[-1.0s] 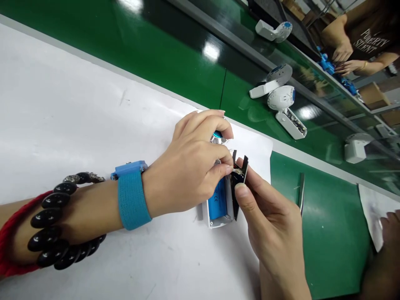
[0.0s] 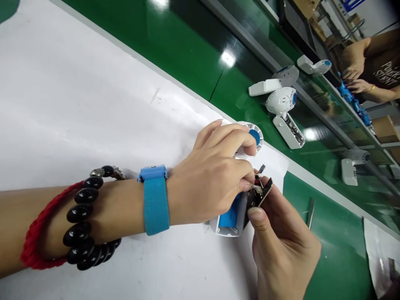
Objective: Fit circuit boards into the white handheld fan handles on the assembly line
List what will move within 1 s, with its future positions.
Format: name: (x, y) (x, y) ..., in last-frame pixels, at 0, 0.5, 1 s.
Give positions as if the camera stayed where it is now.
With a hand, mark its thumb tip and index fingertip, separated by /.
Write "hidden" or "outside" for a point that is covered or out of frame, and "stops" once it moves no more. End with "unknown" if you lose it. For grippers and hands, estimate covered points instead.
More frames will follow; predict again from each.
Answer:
white handheld fan with blue battery: (235, 203) (237, 181) (238, 177)
left hand: (247, 174)/(246, 185) (245, 169)/(246, 184) (244, 166)/(246, 183)
right hand: (249, 203)/(270, 181) (243, 200)/(267, 181) (238, 200)/(263, 181)

